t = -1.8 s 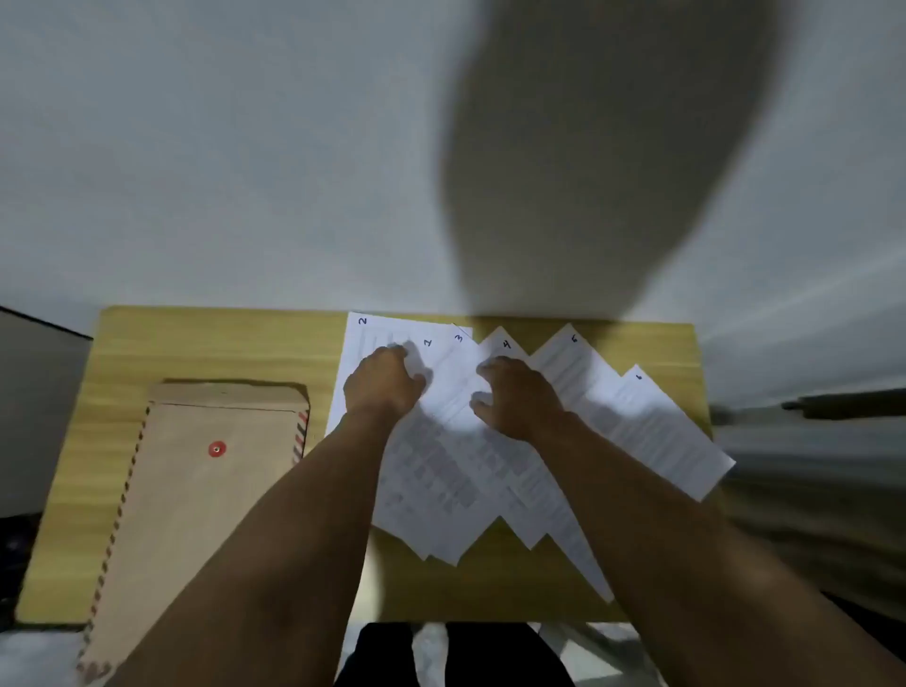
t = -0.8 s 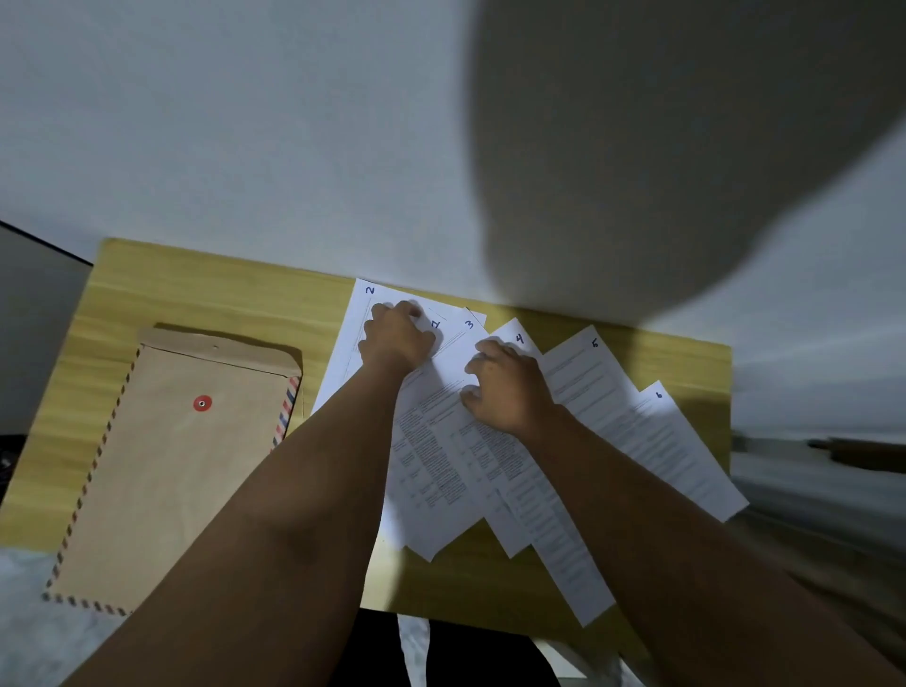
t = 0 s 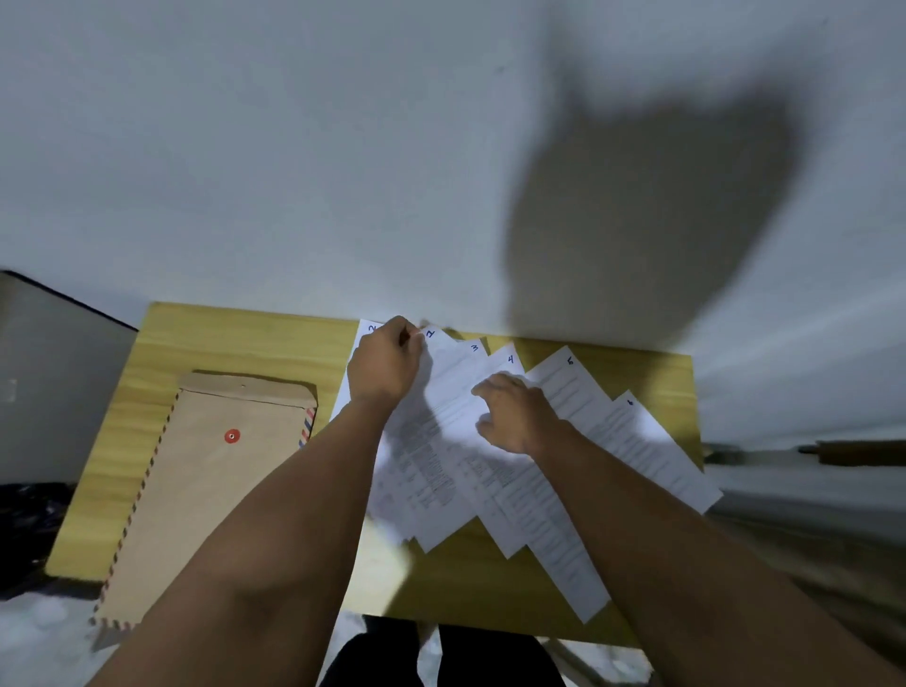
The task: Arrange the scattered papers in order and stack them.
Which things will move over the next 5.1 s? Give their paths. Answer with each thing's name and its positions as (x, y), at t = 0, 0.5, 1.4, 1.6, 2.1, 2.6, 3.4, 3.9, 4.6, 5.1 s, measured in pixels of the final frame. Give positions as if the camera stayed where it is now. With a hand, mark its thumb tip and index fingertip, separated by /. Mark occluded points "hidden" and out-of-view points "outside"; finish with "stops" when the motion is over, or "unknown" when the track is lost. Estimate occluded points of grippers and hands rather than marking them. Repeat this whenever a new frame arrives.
printed sheet numbered 1: (425, 425) (333, 380) outside outside (253, 523) (284, 455) (304, 443) (256, 456) outside hidden
printed sheet numbered 2: (389, 432) (389, 432) (389, 432) (389, 432) (389, 432) (389, 432) (408, 397) (386, 414) outside outside
left hand: (415, 334)/(414, 342) (329, 279)/(332, 295) outside (1, 496)/(18, 463) (203, 419)/(222, 394) (236, 386)/(253, 367) (258, 374)/(274, 350) (214, 390)/(227, 368) outside outside
right hand: (484, 419)/(478, 392) (413, 350)/(430, 306) (116, 530)/(112, 504) (179, 499)/(172, 448) (357, 403)/(359, 388) (370, 347)/(353, 325) (385, 331)/(379, 330) (343, 322)/(347, 326) outside unknown

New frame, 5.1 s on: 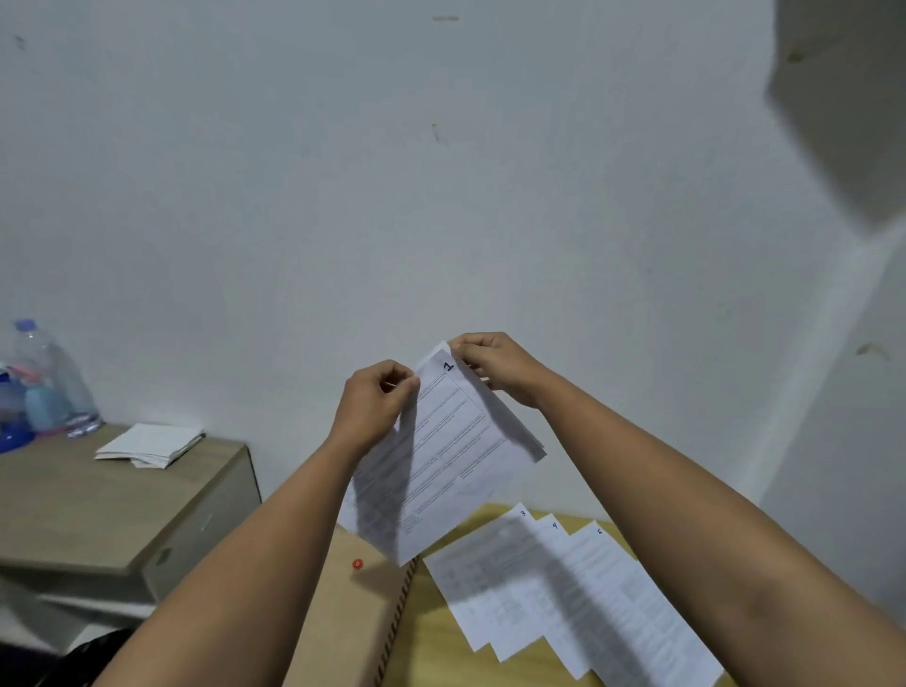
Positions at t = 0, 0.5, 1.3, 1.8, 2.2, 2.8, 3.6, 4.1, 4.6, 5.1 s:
printed sheet numbered 1: (436, 453) (432, 472) (444, 489) (437, 546) (453, 532) (446, 536) (440, 493) (432, 451) (432, 464) (462, 488)
printed sheet numbered 3: (493, 574) (493, 574) (493, 574) (493, 574) (493, 574) (501, 573) (490, 463) (440, 440) hidden hidden
left hand: (412, 381)/(415, 389) (412, 375)/(410, 381) (422, 409)/(432, 388) (426, 472)/(440, 461) (434, 489)/(452, 485) (432, 495)/(449, 489) (428, 450)/(435, 455) (418, 386)/(420, 388) (403, 383)/(409, 390) (437, 418)/(456, 398)
right hand: (451, 348)/(440, 358) (461, 372)/(450, 370) (471, 405)/(464, 389) (485, 474)/(490, 469) (532, 513)/(532, 509) (516, 504)/(516, 508) (502, 425)/(502, 429) (467, 359)/(465, 362) (468, 387)/(462, 370) (506, 416)/(500, 395)

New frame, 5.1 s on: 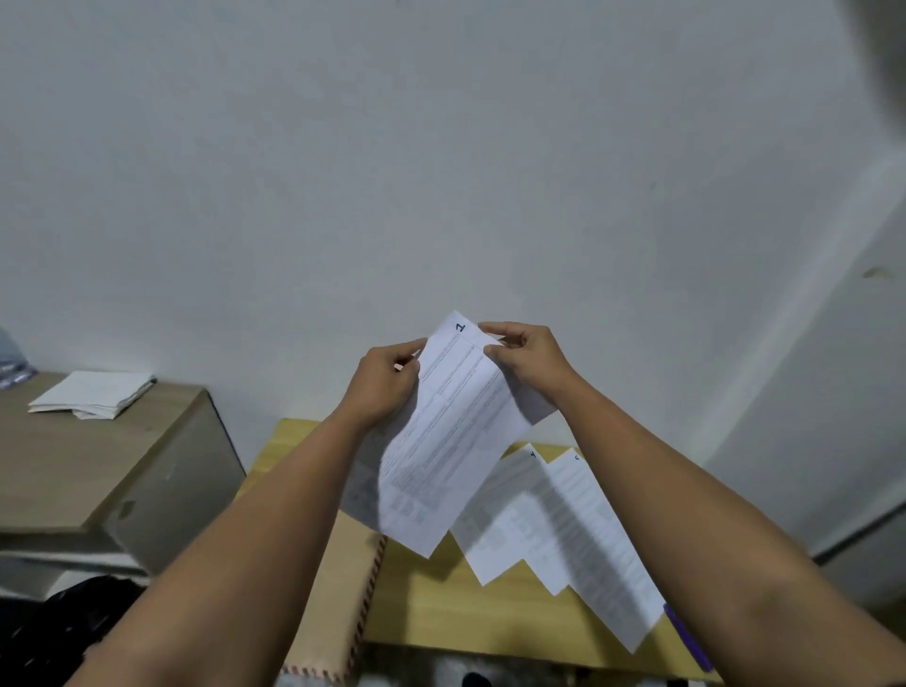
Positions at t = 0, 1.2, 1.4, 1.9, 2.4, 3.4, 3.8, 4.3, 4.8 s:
printed sheet numbered 1: (442, 436) (446, 471) (446, 469) (449, 470) (443, 442) (405, 400) (439, 427) (483, 437) (509, 470)
printed sheet numbered 4: (508, 514) (508, 514) (508, 514) (510, 509) (486, 428) (402, 391) hidden hidden hidden
left hand: (412, 361)/(432, 338) (431, 431)/(445, 434) (431, 430)/(449, 424) (432, 432)/(451, 422) (420, 416)/(428, 421) (378, 323)/(382, 333) (400, 340)/(402, 338) (449, 367)/(470, 343) (482, 413)/(522, 392)
right hand: (489, 356)/(482, 333) (529, 445)/(525, 443) (525, 451)/(526, 446) (524, 442)/(524, 447) (496, 387)/(496, 390) (447, 284)/(435, 295) (491, 344)/(480, 333) (544, 359)/(533, 337) (604, 447)/(600, 439)

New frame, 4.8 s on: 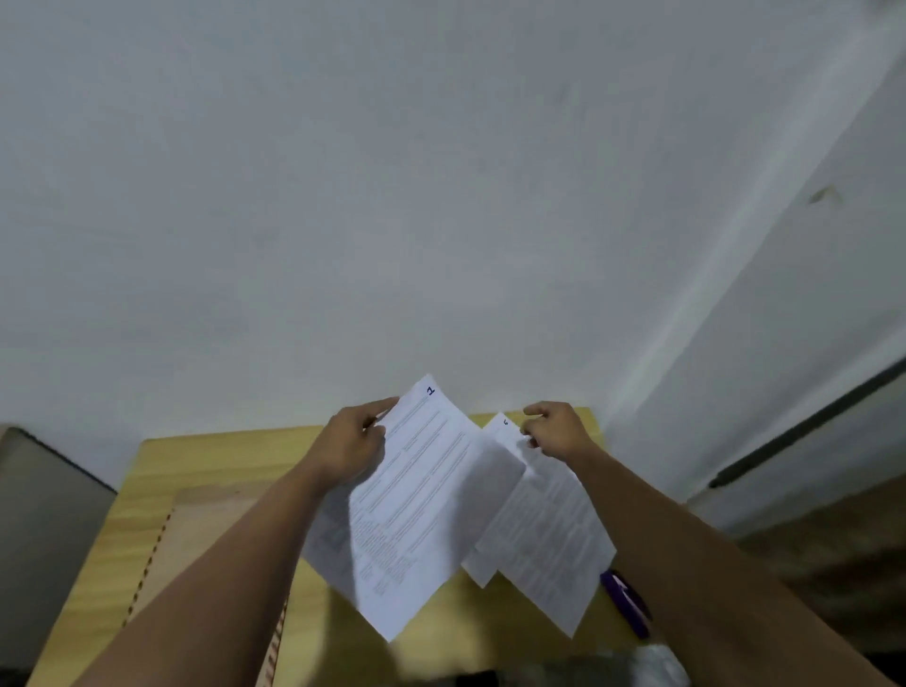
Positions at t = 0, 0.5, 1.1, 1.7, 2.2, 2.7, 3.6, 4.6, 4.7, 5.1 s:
printed sheet numbered 1: (411, 506) (419, 462) (403, 456) (405, 459) (409, 456) (410, 470) (400, 438) (333, 406) (346, 393) (424, 441)
printed sheet numbered 5: (493, 500) (493, 500) (493, 500) (494, 495) (494, 508) (494, 513) (455, 413) hidden hidden hidden
left hand: (373, 430)/(417, 403) (383, 428)/(405, 406) (366, 434)/(388, 405) (372, 436)/(392, 410) (375, 433)/(392, 408) (375, 446)/(390, 421) (363, 414)/(363, 425) (260, 325)/(268, 316) (279, 326)/(281, 286) (391, 359)/(430, 320)
right hand: (529, 434)/(525, 421) (500, 436)/(509, 417) (494, 439)/(502, 419) (496, 438)/(499, 414) (488, 449)/(490, 425) (489, 430)/(484, 424) (464, 354)/(463, 361) (380, 309)/(360, 285) (394, 306)/(371, 268) (497, 347)/(479, 307)

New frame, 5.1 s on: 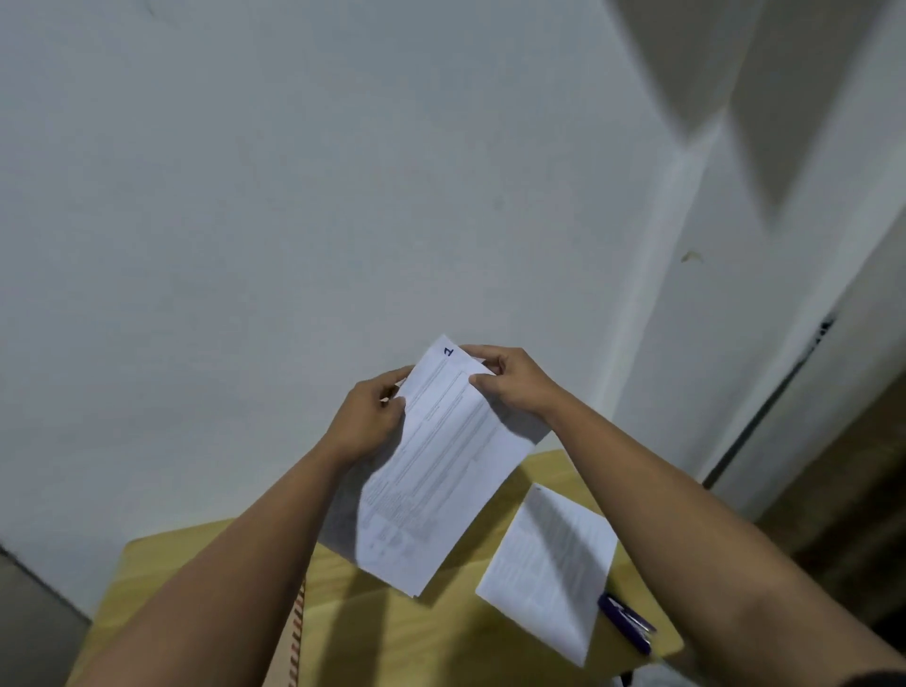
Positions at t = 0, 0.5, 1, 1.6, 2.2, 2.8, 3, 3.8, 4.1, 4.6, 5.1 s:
printed sheet numbered 1: (429, 467) (462, 503) (460, 494) (426, 484) (363, 466) (327, 458) (336, 453) (456, 448) (479, 503) (487, 490) (497, 487)
printed sheet numbered 6: (551, 571) (551, 571) (543, 566) (510, 480) (368, 446) hidden hidden hidden hidden hidden hidden
left hand: (395, 402)/(422, 368) (442, 468)/(470, 451) (439, 464)/(461, 449) (402, 460)/(424, 438) (334, 400)/(334, 403) (283, 384)/(282, 395) (279, 386)/(279, 370) (398, 449)/(406, 441) (427, 500)/(434, 495) (442, 487)/(450, 483) (448, 451)/(453, 450)
right hand: (477, 383)/(459, 355) (556, 500)/(562, 480) (548, 510)/(551, 493) (509, 424)/(502, 434) (411, 381)/(396, 386) (364, 376)/(361, 375) (382, 362)/(368, 358) (506, 459)/(505, 446) (521, 514)/(520, 508) (524, 500)/(522, 497) (528, 463)/(520, 468)

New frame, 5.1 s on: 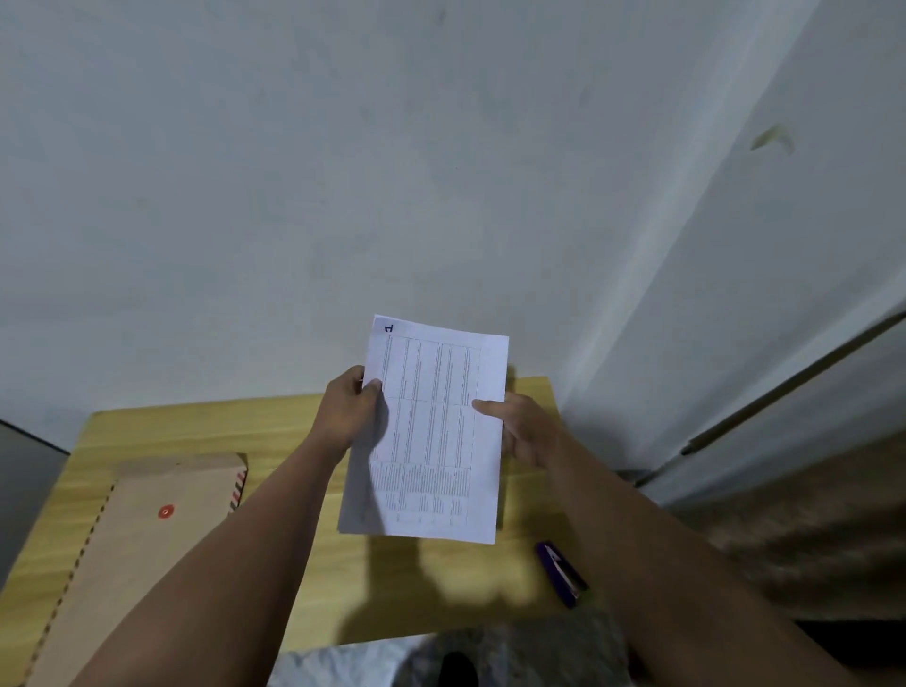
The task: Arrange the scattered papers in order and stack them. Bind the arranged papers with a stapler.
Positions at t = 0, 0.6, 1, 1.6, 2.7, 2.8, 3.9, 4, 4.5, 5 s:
printed sheet numbered 1: (428, 431) (401, 482) (422, 467) (400, 539) (309, 459) (303, 456) (312, 457) (314, 459) (328, 464) (348, 468)
purple stapler: (561, 572) (561, 572) (561, 572) (555, 571) (459, 309) (448, 305) (459, 340) (465, 337) (479, 345) (490, 352)
left hand: (372, 384)/(382, 382) (372, 394)/(409, 355) (399, 387)/(425, 349) (422, 450)/(417, 434) (358, 353)/(366, 308) (350, 346)/(360, 303) (359, 325)/(383, 300) (363, 324)/(386, 300) (388, 335)/(410, 312) (398, 338)/(419, 329)
right hand: (469, 409)/(467, 409) (475, 390)/(471, 369) (462, 378)/(451, 364) (534, 592)/(554, 552) (465, 304)/(453, 311) (454, 303)/(436, 309) (431, 344)/(428, 319) (439, 343)/(435, 321) (452, 344)/(443, 338) (462, 353)/(462, 351)

